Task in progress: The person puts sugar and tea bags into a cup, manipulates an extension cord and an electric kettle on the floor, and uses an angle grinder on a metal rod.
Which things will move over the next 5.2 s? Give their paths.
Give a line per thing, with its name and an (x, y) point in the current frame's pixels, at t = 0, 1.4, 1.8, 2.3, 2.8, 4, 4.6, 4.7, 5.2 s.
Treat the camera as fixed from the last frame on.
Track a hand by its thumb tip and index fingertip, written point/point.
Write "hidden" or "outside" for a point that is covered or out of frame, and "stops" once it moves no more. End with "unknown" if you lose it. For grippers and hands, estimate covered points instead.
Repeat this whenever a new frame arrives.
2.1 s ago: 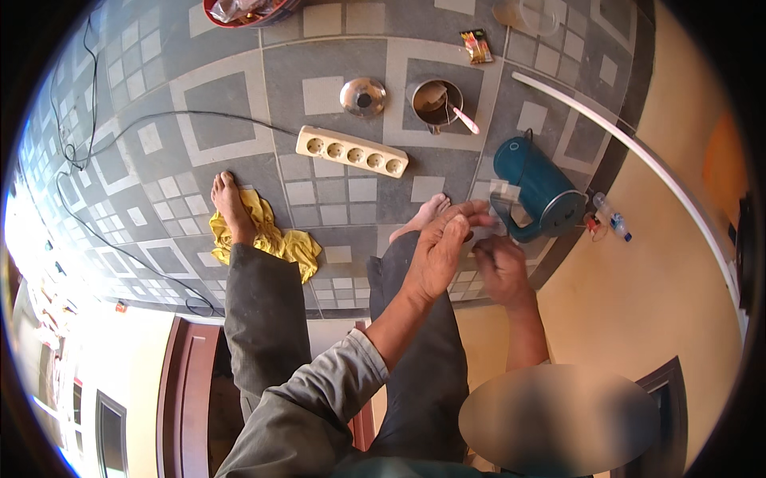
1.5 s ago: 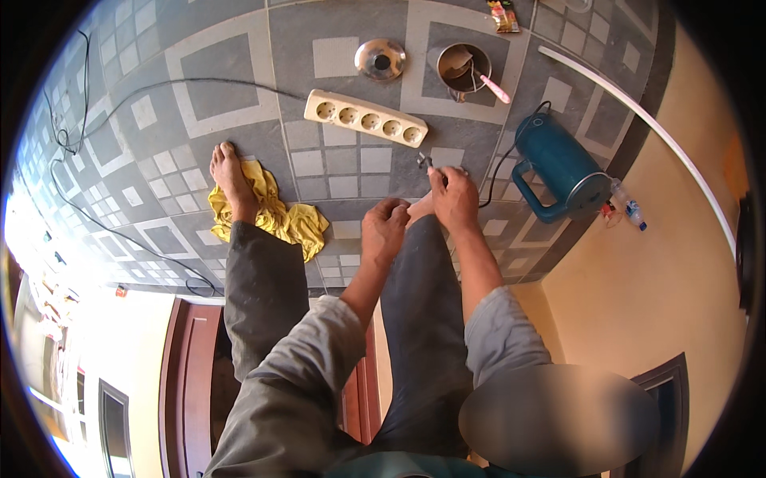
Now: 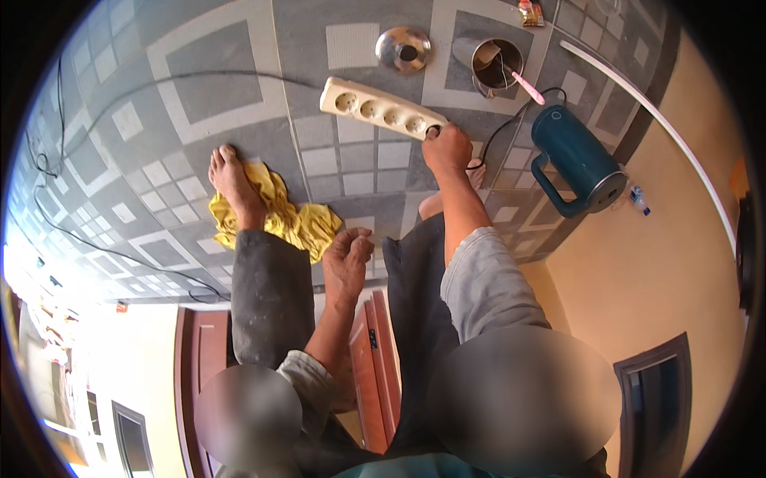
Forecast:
round steel lid with black knob: (403, 50) (399, 46) (433, 27) stops
left hand: (364, 238)/(368, 235) (389, 52)/(372, 43) (423, 34)/(411, 22) (367, 112)/(352, 82) (273, 261)/(258, 237) (306, 389)/(289, 368) (281, 375)/(257, 358) (270, 373)/(247, 356) (452, 343)/(449, 292)
right hand: (435, 133)/(444, 137) (570, 225)/(557, 205) (573, 218)/(559, 200) (567, 218)/(556, 200) (563, 218)/(554, 198) (532, 210)/(520, 207) (426, 135)/(428, 133) (426, 143)/(427, 140) (464, 351)/(464, 343)

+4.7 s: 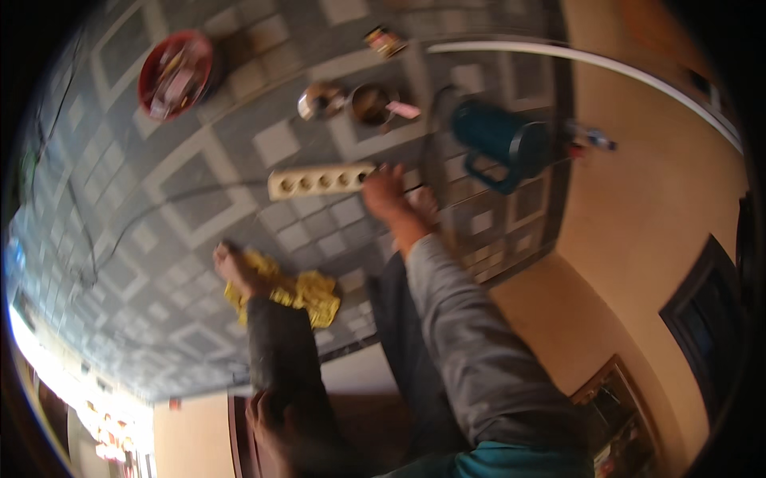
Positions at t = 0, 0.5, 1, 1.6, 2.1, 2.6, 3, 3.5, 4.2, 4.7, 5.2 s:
left hand: (290, 405)/(271, 396) (367, 319)/(350, 281) (555, 335)/(543, 297) (273, 305)/(265, 269) (109, 233)/(115, 202) (310, 389)/(315, 378) (370, 420)/(373, 421) (403, 415)/(400, 409) (409, 425)/(409, 420) (404, 433)/(406, 428) (405, 453)/(407, 448)
right hand: (369, 189)/(372, 185) (466, 351)/(468, 344) (528, 318)/(519, 311) (406, 361)/(401, 344) (263, 422)/(263, 412) (272, 395)/(276, 395) (277, 438)/(275, 429) (279, 441)/(275, 434) (306, 438)/(303, 434) (350, 455)/(347, 452) (335, 447)/(329, 445)

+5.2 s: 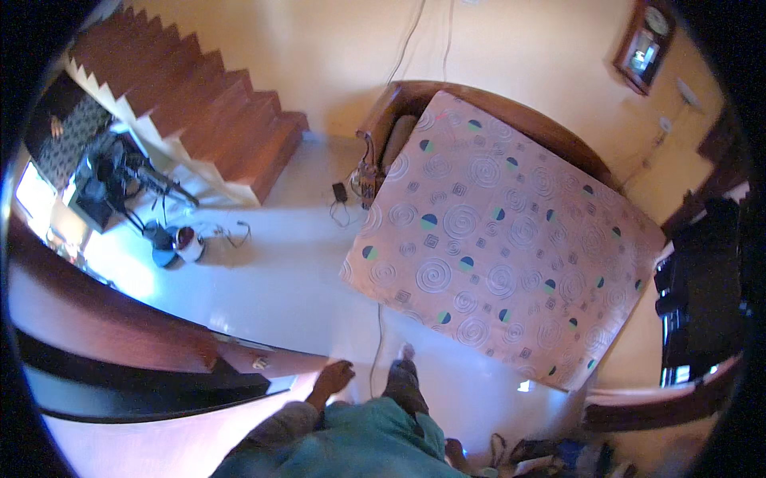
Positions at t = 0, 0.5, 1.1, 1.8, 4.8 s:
left hand: (355, 373)/(352, 366) (321, 328)/(317, 329) (256, 277)/(254, 281) (254, 225)/(253, 229) (328, 100)/(331, 102)
right hand: (438, 441)/(442, 446) (485, 317)/(485, 319) (428, 290)/(436, 296) (379, 124)/(385, 128) unknown

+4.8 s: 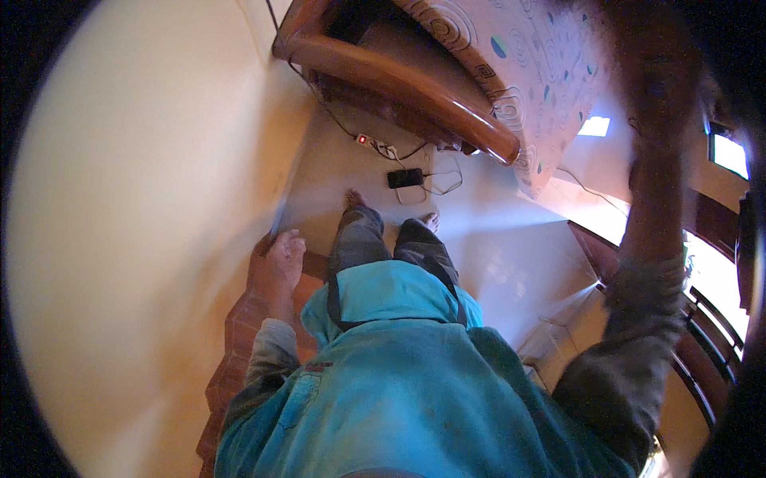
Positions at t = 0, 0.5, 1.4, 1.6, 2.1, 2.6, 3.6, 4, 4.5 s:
left hand: (315, 235)/(312, 225) (374, 174)/(367, 177) (391, 142)/(384, 140) (363, 166)/(359, 159) (393, 209)/(387, 207) (501, 202)/(493, 202) (674, 200)/(672, 197) (678, 249)/(676, 251) (685, 245)/(683, 242)

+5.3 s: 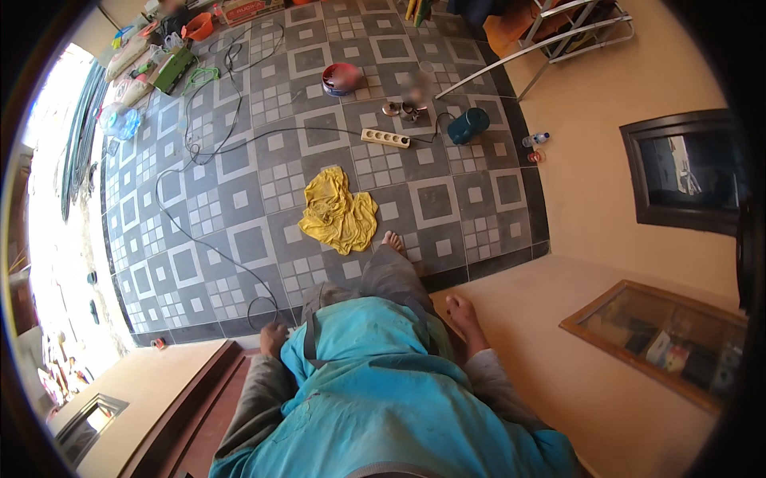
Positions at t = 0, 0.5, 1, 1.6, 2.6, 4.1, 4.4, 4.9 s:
left hand: (281, 324)/(284, 325) (302, 271)/(304, 272) (317, 240)/(314, 247) (329, 218)/(324, 224) (395, 152)/(398, 142) (357, 176)/(346, 167) (356, 180)/(344, 172) (358, 180)/(348, 175)
right hand: (446, 297)/(448, 297) (482, 164)/(481, 171) (477, 142)/(478, 149) (479, 141)/(476, 148) (406, 149)/(408, 154) (401, 146)/(408, 151) stops

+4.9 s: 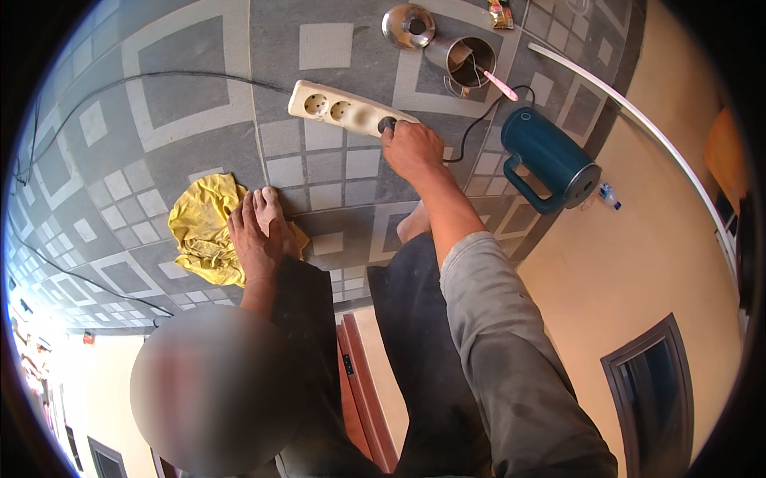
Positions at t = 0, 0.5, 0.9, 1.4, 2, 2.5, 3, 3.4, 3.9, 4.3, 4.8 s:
black kettle plug with cord: (388, 125) (390, 126) (386, 124) (380, 121) (380, 121) (380, 121) (380, 121) (380, 121) (384, 121) (378, 117) (474, 148)
left hand: (272, 216)/(250, 193) (304, 184)/(285, 153) (296, 198)/(278, 166) (261, 260)/(244, 235) (266, 285)/(249, 262) (269, 288)/(252, 264) (278, 288)/(261, 263) (298, 283)/(279, 258) (373, 130)/(381, 97) (372, 123)/(385, 103) (333, 174)/(333, 131)
right hand: (389, 132)/(398, 140) (395, 134)/(403, 139) (389, 136)/(390, 137) (521, 216)/(511, 207) (549, 210)/(534, 195) (548, 210)/(532, 192) (530, 194)/(529, 188) (526, 206)/(527, 201) (396, 133)/(402, 126) (387, 130)/(388, 131) (468, 152)/(481, 150)

